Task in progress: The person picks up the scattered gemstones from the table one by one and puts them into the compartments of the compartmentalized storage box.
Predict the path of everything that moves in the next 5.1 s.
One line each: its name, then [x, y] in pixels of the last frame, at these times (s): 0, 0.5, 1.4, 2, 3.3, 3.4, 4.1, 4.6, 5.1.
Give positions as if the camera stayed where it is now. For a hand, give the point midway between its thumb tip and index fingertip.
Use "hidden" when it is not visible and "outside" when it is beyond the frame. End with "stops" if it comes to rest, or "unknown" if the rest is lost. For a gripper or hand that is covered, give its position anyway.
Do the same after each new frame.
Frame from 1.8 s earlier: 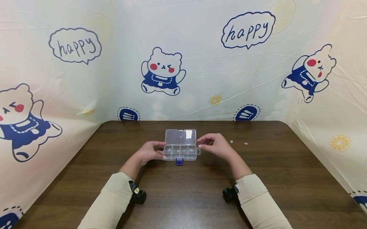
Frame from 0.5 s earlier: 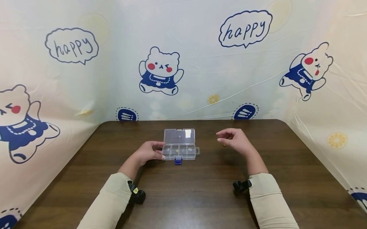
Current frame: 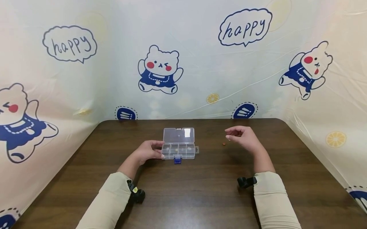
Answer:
right hand: [221, 135] [230, 133] [240, 136] [241, 139] [238, 142] stops

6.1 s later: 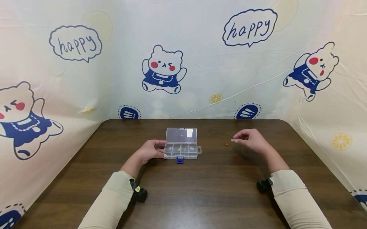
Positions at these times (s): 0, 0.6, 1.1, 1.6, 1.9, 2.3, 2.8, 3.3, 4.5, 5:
small white gemstone: [235, 141] [224, 142] [216, 144] [209, 144] [205, 143] [198, 142] [192, 140] [183, 140] [176, 148] hidden
right hand: [229, 141] [220, 143] [211, 146] [204, 146] [200, 145] [193, 143] [186, 143] [178, 143] [171, 149] [173, 148]

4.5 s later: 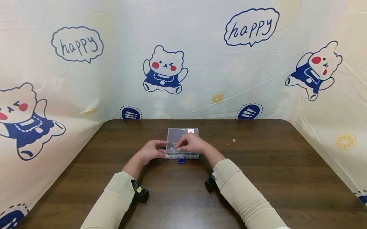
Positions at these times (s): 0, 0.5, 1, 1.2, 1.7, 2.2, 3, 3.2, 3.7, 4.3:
right hand: [172, 150] [174, 148] [179, 146] [181, 146] [186, 145] [191, 145] [200, 143] [203, 143] [211, 140] [219, 138]

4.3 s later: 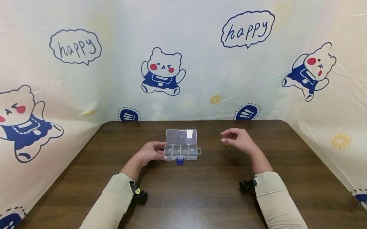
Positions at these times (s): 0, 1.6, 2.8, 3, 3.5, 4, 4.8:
small orange gemstone: [227, 146] [227, 146] [225, 146] [225, 145] [222, 142] [217, 141] [210, 141]
right hand: [217, 138] [222, 146] [221, 147] [220, 146] [217, 144] [213, 142] [206, 142]

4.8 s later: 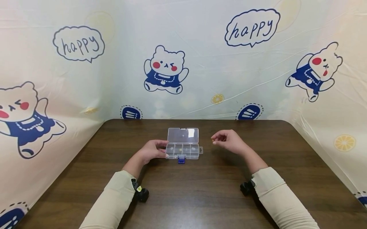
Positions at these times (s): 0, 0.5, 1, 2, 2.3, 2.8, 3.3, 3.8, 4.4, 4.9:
small orange gemstone: [213, 141] [206, 142] [200, 143] [188, 145] [187, 147] hidden hidden hidden hidden hidden
right hand: [208, 142] [202, 144] [195, 145] [185, 148] [183, 150] [184, 148] [188, 147] [194, 145] [199, 142] [205, 142]

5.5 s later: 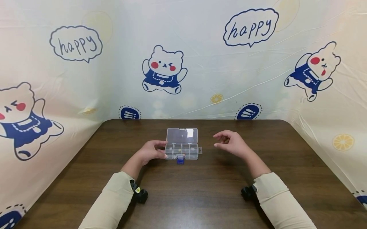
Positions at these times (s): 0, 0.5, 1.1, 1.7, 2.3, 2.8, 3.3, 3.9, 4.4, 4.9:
right hand: [209, 142] [213, 141] [222, 141] [228, 137] [228, 139] [228, 142] [228, 142] [229, 142] [227, 140] [225, 138]

